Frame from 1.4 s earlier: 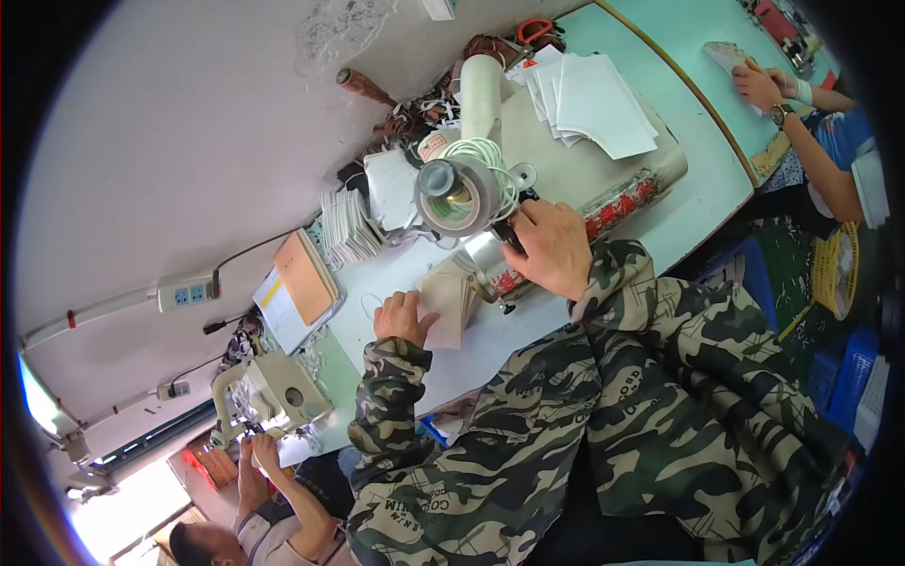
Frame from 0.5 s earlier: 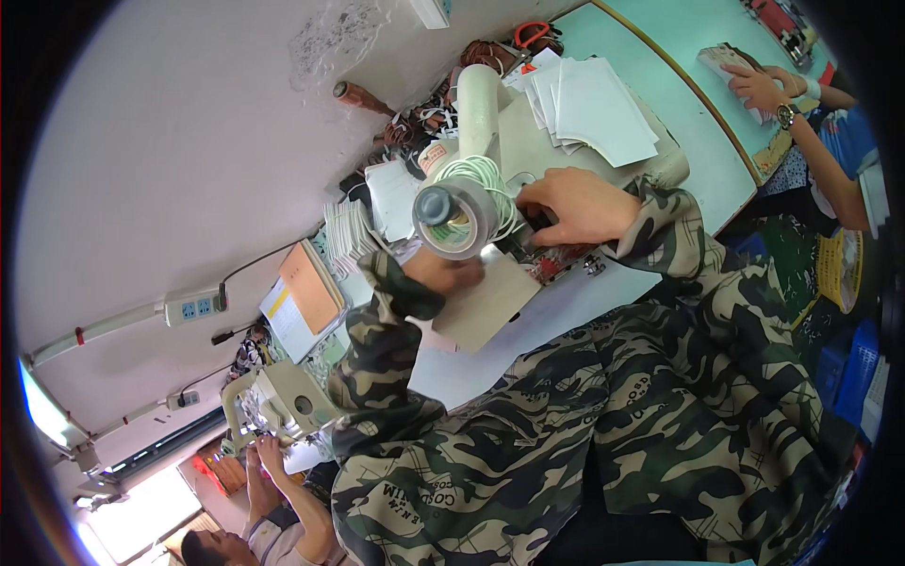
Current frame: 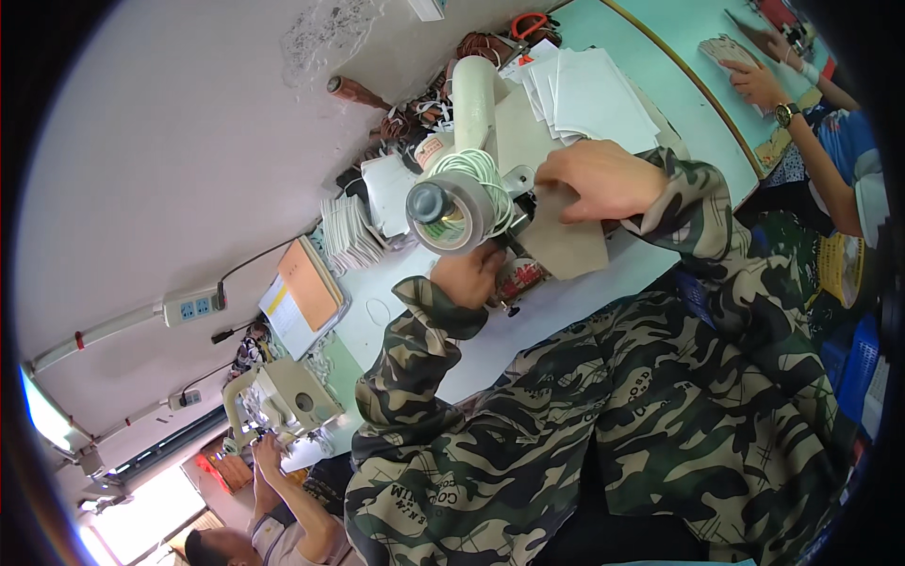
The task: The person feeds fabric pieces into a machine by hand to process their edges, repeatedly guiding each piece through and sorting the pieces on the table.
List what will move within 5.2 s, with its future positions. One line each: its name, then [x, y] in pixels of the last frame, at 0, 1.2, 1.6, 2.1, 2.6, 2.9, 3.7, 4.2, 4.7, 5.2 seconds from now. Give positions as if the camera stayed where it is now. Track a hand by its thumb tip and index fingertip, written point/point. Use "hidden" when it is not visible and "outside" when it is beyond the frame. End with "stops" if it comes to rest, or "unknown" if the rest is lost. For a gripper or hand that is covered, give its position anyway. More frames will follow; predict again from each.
beige and white fabric piece: [563, 238] [604, 91] [604, 91] [604, 91] [604, 91] [604, 91] hidden hidden hidden hidden
beige and white fabric piece: hidden [436, 309] [439, 318] [493, 294] [543, 299] [542, 269] [601, 97] stops
beige and white fabric piece: hidden hidden hidden hidden hidden hidden [439, 311] [494, 300] [552, 289] [567, 250]
left hand: [500, 255]/[491, 269] [431, 304]/[414, 290] [428, 318]/[413, 308] [485, 260]/[484, 259] [499, 287]/[499, 303] [501, 242]/[496, 243] [426, 306]/[426, 311] [485, 265]/[481, 269] [508, 287]/[521, 300] [484, 238]/[479, 245]
right hand: [571, 215]/[550, 187] [624, 154]/[624, 133] [506, 253]/[508, 237] [553, 239]/[547, 216] [559, 272]/[565, 258] [574, 267]/[572, 255] [429, 234]/[420, 188] [552, 244]/[549, 226] [566, 253]/[569, 244] [603, 252]/[591, 235]

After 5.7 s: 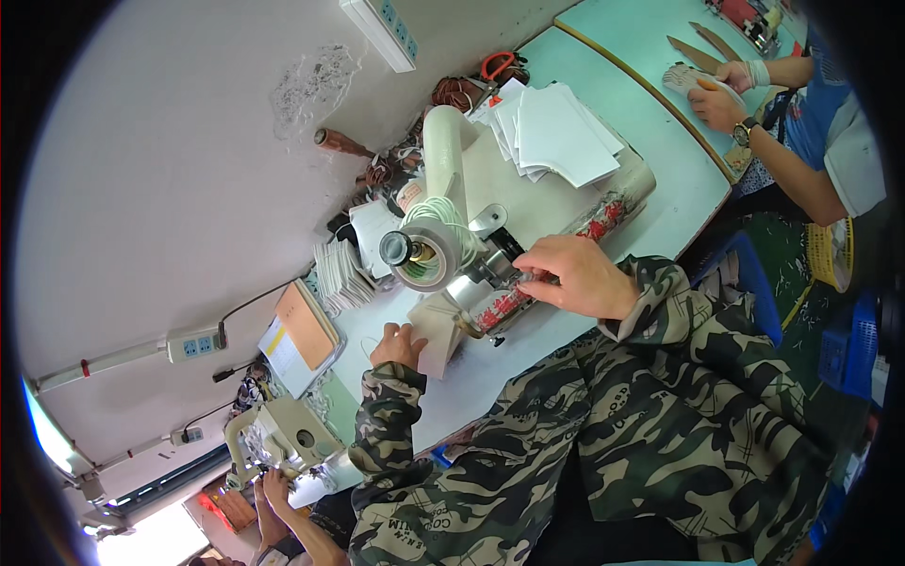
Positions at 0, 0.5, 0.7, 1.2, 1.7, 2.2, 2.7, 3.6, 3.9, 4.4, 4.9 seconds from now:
beige and white fabric piece: [434, 338] [434, 328] [438, 325] [433, 326] [472, 361] [506, 301] [504, 328] [559, 124] stops
beige and white fabric piece: hidden hidden hidden hidden hidden hidden hidden hidden [436, 329] [431, 328] [469, 327]
round machine adjustment knob: [394, 249] [394, 249] [402, 234] [399, 236] [399, 236] [399, 236] [399, 236] [374, 253] [395, 240] stops
left hand: [424, 341]/[408, 330] [418, 332]/[410, 319] [423, 328]/[414, 314] [422, 330]/[413, 316] [461, 336]/[465, 338] [480, 271]/[471, 272] [472, 303]/[473, 315] [414, 336]/[406, 327] [423, 325]/[413, 315] [415, 328]/[405, 321] [470, 296]/[468, 296]
right hand: [529, 291]/[524, 270] [459, 250]/[446, 203] [405, 260]/[390, 223] [527, 262]/[519, 247] [513, 326]/[509, 312] [522, 258]/[511, 236] [529, 306]/[534, 301] [377, 287]/[371, 223] [498, 177]/[511, 107] [564, 165]/[570, 112] [529, 292]/[532, 276]

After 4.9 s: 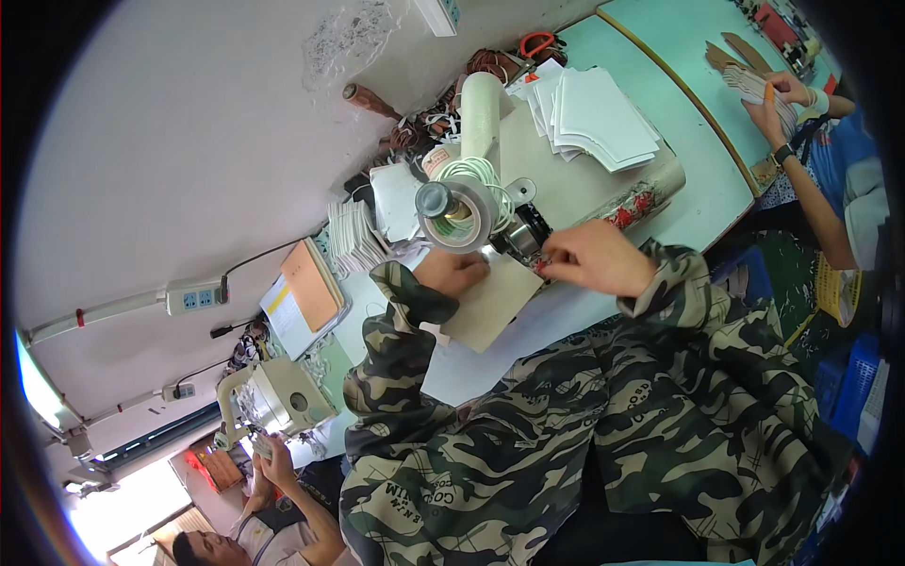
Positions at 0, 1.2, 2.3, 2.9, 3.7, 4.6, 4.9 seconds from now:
beige and white fabric piece: [491, 303] [609, 111] [609, 111] [609, 111] hidden hidden hidden
beige and white fabric piece: hidden [442, 304] [551, 259] [537, 283] [614, 115] stops
beige and white fabric piece: hidden hidden hidden hidden [479, 340] [556, 294] [535, 289]
left hand: [487, 272]/[485, 272] [436, 303]/[418, 289] [491, 264]/[490, 251] [501, 257]/[494, 261] [467, 317]/[465, 322] [511, 301]/[517, 314] [499, 259]/[486, 269]
right hand: [551, 274]/[554, 257] [633, 154]/[630, 133] [545, 221]/[533, 199] [571, 281]/[569, 269] [545, 307]/[539, 281] [566, 258]/[569, 251] [560, 280]/[561, 266]

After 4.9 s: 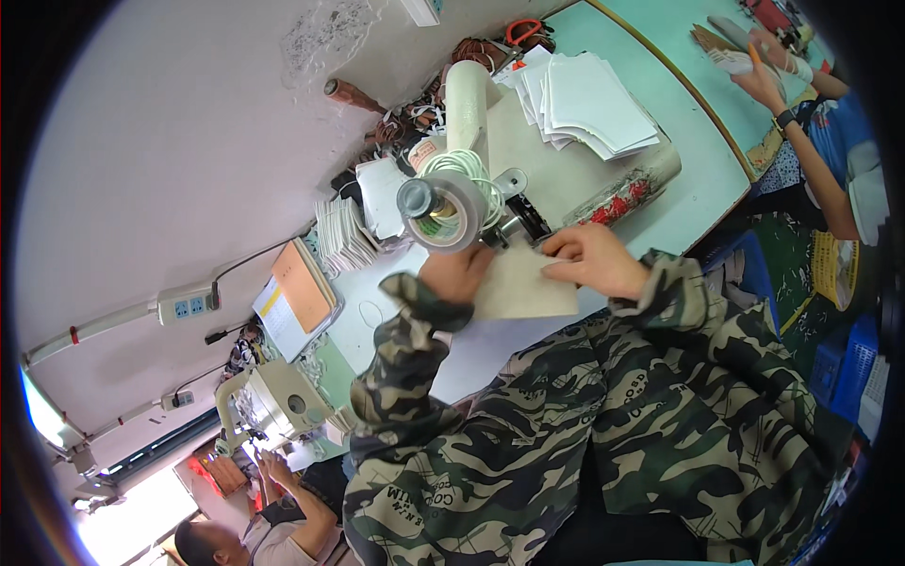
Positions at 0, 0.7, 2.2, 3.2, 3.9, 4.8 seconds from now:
beige and white fabric piece: [525, 286] [595, 105] [595, 105] hidden hidden hidden
beige and white fabric piece: hidden [439, 327] [517, 309] [599, 107] stops
beige and white fabric piece: hidden hidden hidden [455, 323] [486, 344] [549, 252]
round machine adjustment knob: [416, 198] [386, 214] [405, 211] stops
left hand: [487, 256]/[474, 267] [430, 315]/[421, 308] [477, 286]/[480, 295] [443, 322]/[437, 305] [468, 324]/[470, 322] [483, 268]/[484, 262]
right hand: [551, 275]/[551, 260] [397, 253]/[391, 189] [544, 280]/[546, 271] [535, 289]/[533, 268] [534, 319]/[533, 297] [549, 228]/[535, 213]

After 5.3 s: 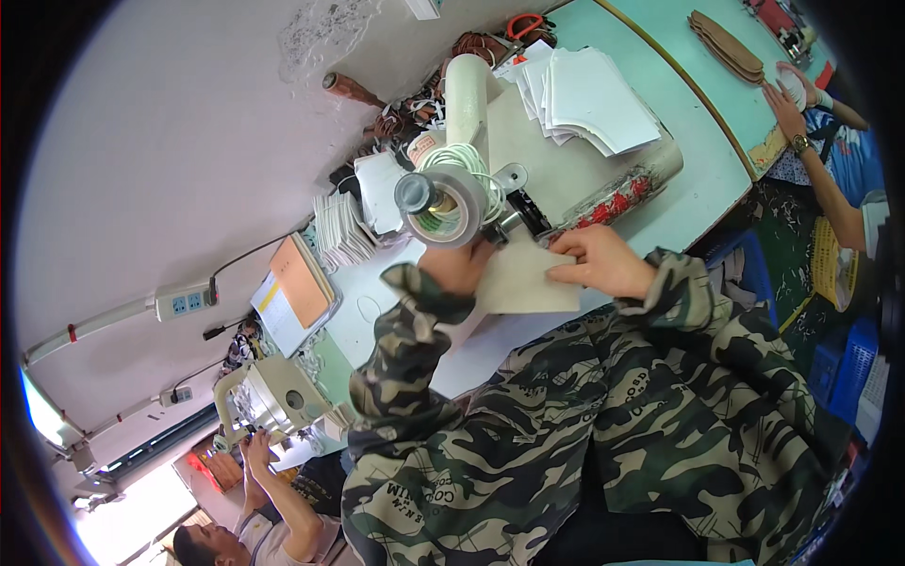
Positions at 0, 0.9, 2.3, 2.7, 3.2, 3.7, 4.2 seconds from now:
stack of white fabric pieces: [590, 99] [590, 99] [590, 99] [590, 99] [590, 99] [569, 104] [557, 126]
beige and white fabric piece: [526, 279] [599, 108] [599, 108] [599, 108] [599, 108] hidden hidden
beige and white fabric piece: hidden [456, 318] [530, 290] [495, 298] [552, 223] [580, 107] hidden
left hand: [491, 243]/[477, 252] [444, 311]/[437, 297] [482, 286]/[492, 284] [472, 265]/[472, 269] [490, 252]/[490, 236] [571, 123]/[508, 105] [553, 140]/[521, 126]
right hand: [555, 276]/[556, 264] [556, 279]/[552, 257] [542, 256]/[543, 248] [546, 290]/[550, 278] [567, 213]/[553, 191] [577, 81]/[579, 73] [564, 168]/[563, 99]

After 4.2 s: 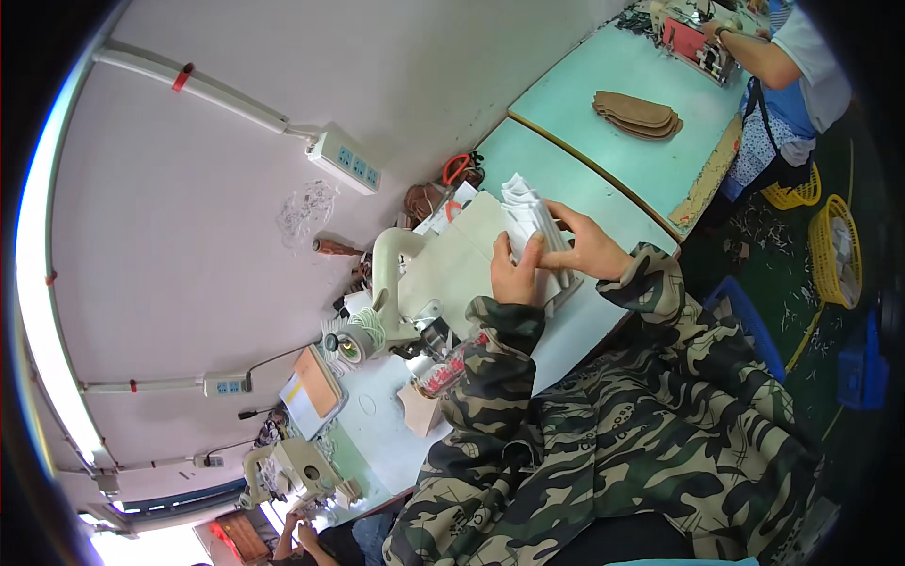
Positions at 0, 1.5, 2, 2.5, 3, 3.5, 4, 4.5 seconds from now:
stack of white fabric pieces: [533, 226] [585, 256] [568, 267] [601, 265] [609, 265] [593, 264] [610, 255] [631, 239]
left hand: [534, 238]/[511, 229] [596, 302]/[596, 270] [591, 295]/[570, 289] [583, 249]/[570, 244] [588, 253]/[576, 242] [586, 265]/[561, 248] [513, 376]/[496, 352] [451, 379]/[440, 367]
right hand: [540, 258]/[537, 203] [602, 261]/[608, 239] [588, 283]/[599, 249] [624, 282]/[625, 233] [623, 281]/[626, 243] [610, 289]/[610, 248] [612, 241]/[608, 242] [654, 247]/[663, 234]

